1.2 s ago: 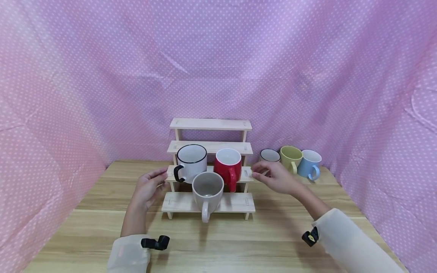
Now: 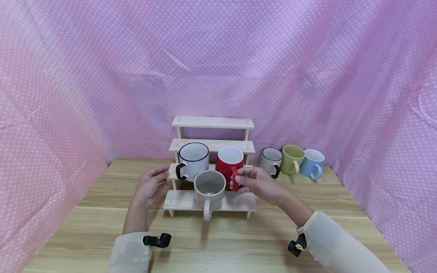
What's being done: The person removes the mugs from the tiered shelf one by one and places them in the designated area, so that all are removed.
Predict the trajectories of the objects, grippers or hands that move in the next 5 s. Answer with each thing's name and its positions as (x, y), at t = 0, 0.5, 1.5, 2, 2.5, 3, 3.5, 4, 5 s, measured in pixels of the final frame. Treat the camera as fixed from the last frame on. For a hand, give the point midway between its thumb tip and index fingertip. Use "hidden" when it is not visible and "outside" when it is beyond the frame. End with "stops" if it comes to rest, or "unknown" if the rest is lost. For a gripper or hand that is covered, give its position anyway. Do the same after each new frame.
red mug with white interior: (230, 165) (233, 165) (239, 165) (246, 165) (265, 164) (287, 166) (309, 173) (321, 183) (326, 188)
right hand: (232, 181) (242, 179) (255, 170) (262, 171) (284, 172) (306, 177) (327, 186) (334, 196) (336, 203)

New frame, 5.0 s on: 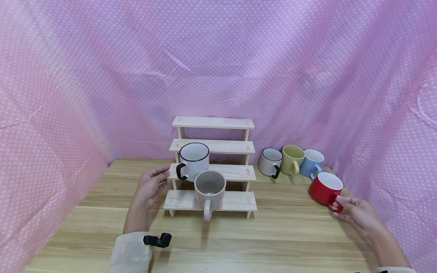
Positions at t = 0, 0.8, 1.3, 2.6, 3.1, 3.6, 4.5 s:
right hand: (336, 203) (337, 201) (343, 192) (269, 162) (237, 161) (212, 162) (178, 178)

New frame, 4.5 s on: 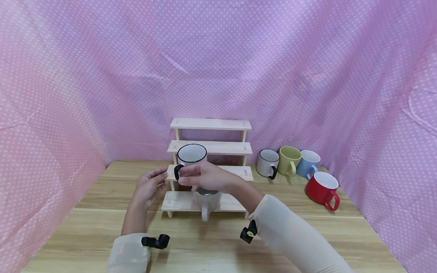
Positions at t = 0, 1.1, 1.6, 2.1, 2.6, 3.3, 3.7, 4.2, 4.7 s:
large white mug with black rim and handle: (193, 159) (191, 159) (185, 161) (182, 162) (183, 162) (179, 161) (176, 161) (180, 155) (191, 150)
right hand: (176, 179) (176, 179) (177, 179) (177, 178) (177, 172) (178, 168) (180, 166) (186, 160) (201, 154)

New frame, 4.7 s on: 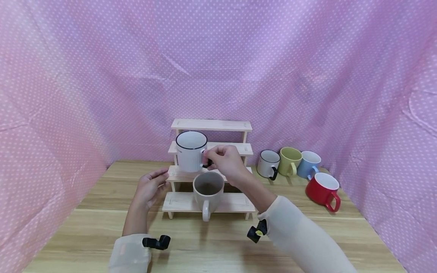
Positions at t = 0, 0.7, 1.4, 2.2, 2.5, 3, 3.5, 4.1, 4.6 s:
large white mug with black rim and handle: (191, 151) (223, 146) (264, 149) (293, 163) (299, 172) (302, 182) (301, 187) stops
right hand: (202, 156) (235, 150) (278, 156) (306, 174) (310, 182) (313, 194) (311, 196) (309, 198) (308, 197)

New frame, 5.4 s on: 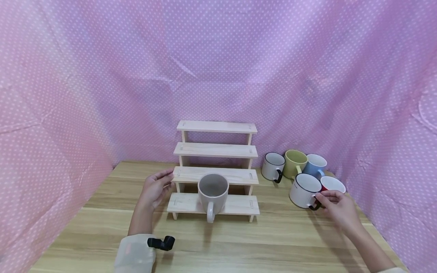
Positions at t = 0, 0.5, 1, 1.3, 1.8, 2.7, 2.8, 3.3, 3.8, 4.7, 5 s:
right hand: (319, 197) (305, 185) (274, 188) (255, 193) (229, 210) (208, 225) (209, 224) (214, 218) (223, 206) (232, 195) (235, 194)

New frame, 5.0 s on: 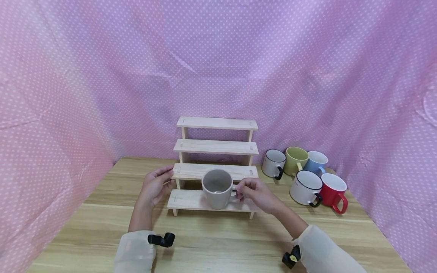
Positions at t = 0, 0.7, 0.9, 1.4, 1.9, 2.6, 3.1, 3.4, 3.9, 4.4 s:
beige mug: (218, 189) (242, 182) (252, 179) (274, 176) (284, 175) (284, 181) stops
right hand: (236, 192) (261, 188) (272, 186) (296, 185) (302, 186) (290, 193) (287, 196) stops

